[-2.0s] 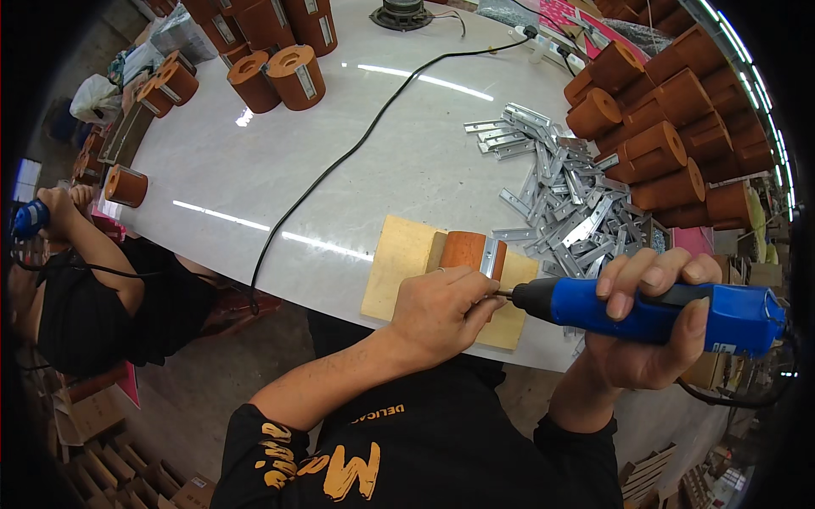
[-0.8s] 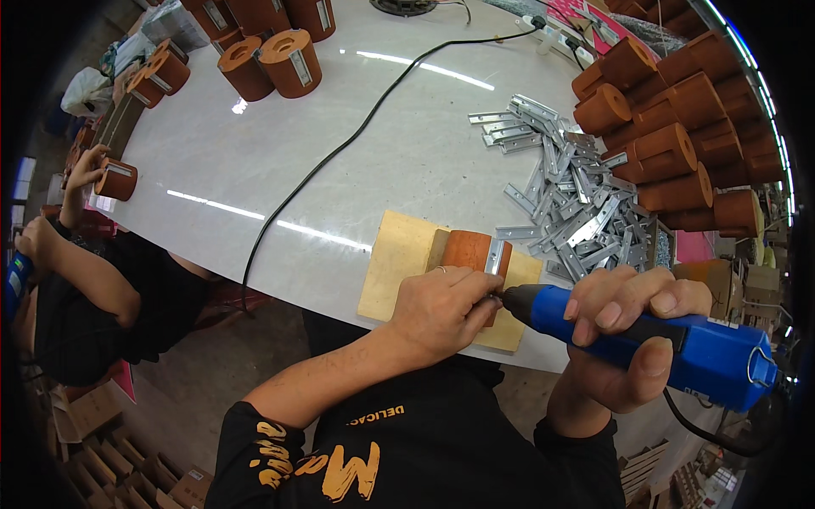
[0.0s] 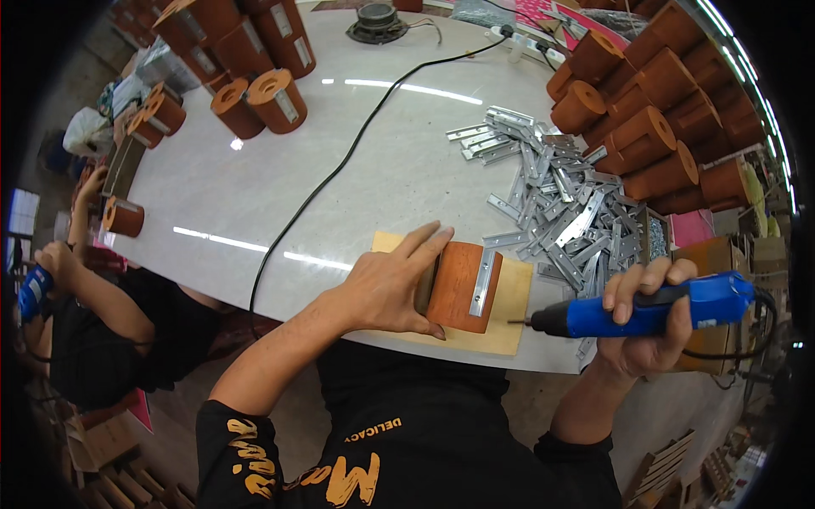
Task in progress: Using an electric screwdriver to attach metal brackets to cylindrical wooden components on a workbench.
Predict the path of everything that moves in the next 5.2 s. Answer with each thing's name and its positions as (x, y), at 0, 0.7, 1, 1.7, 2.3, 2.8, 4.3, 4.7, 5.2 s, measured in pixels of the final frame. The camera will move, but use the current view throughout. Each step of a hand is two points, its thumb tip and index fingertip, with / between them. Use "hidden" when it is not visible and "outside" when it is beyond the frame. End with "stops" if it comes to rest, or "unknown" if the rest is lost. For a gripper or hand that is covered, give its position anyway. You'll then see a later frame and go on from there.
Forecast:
blue electric screwdriver: (643, 312) (630, 318) (630, 323) (528, 330) (548, 329) (647, 306) (641, 288) stops
flat metal bracket: (504, 239) (504, 239) (504, 206) (463, 245) (464, 281) (477, 280) stops
left hand: (437, 334)/(448, 226) (493, 219)/(493, 189) (486, 207)/(480, 196) (468, 225)/(476, 208) (460, 341)/(469, 241) (479, 333)/(474, 226) (446, 261)/(451, 261) (446, 262)/(450, 263) (452, 261)/(455, 275)
right hand: (684, 312)/(678, 272) (650, 304)/(645, 287) (637, 311)/(638, 292) (496, 354)/(506, 326) (518, 343)/(522, 316) (718, 303)/(707, 272) (728, 286)/(715, 246) stops

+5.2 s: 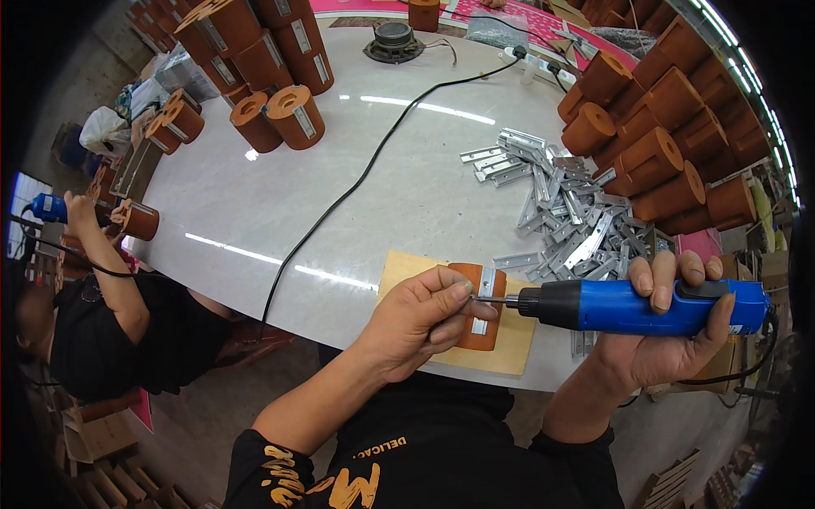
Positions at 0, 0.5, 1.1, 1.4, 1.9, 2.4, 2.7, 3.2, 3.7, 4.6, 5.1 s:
blue electric screwdriver: (641, 307) (642, 303) (641, 287) (636, 294) (617, 285) (618, 290) (654, 307) (629, 324) (643, 329) (637, 322) (631, 328)
left hand: (462, 282)/(464, 295) (470, 293)/(475, 298) (487, 307)/(493, 278) (486, 303)/(492, 276) (488, 303)/(493, 274) (493, 301)/(489, 267) (419, 247)/(459, 258) (422, 268)/(469, 263) (471, 338)/(493, 278) (480, 327)/(479, 325) (492, 332)/(492, 314)
right hand: (729, 307)/(717, 266) (728, 299)/(717, 255) (671, 278)/(670, 231) (655, 288)/(661, 235) (623, 288)/(636, 230) (557, 281)/(596, 231) (716, 303)/(712, 249) (695, 325)/(686, 261) (715, 332)/(706, 271) (714, 311)/(701, 265) (674, 321)/(675, 268)

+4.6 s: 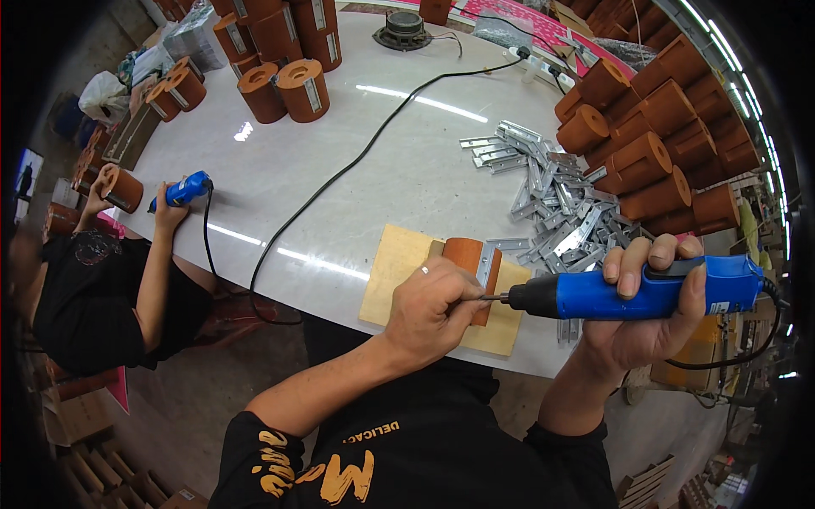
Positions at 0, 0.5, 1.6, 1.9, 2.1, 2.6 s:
blue electric screwdriver: (633, 291) (629, 293) (607, 290) (615, 301) (653, 305) (634, 271)
left hand: (477, 302)/(477, 298) (487, 308)/(488, 290) (481, 307)/(489, 258) (486, 316)/(478, 238) (459, 335)/(451, 229) (457, 328)/(460, 233)
right hand: (703, 283)/(690, 241) (669, 286)/(667, 240) (617, 303)/(625, 248) (621, 331)/(628, 264) (702, 318)/(699, 274) (671, 265)/(667, 230)

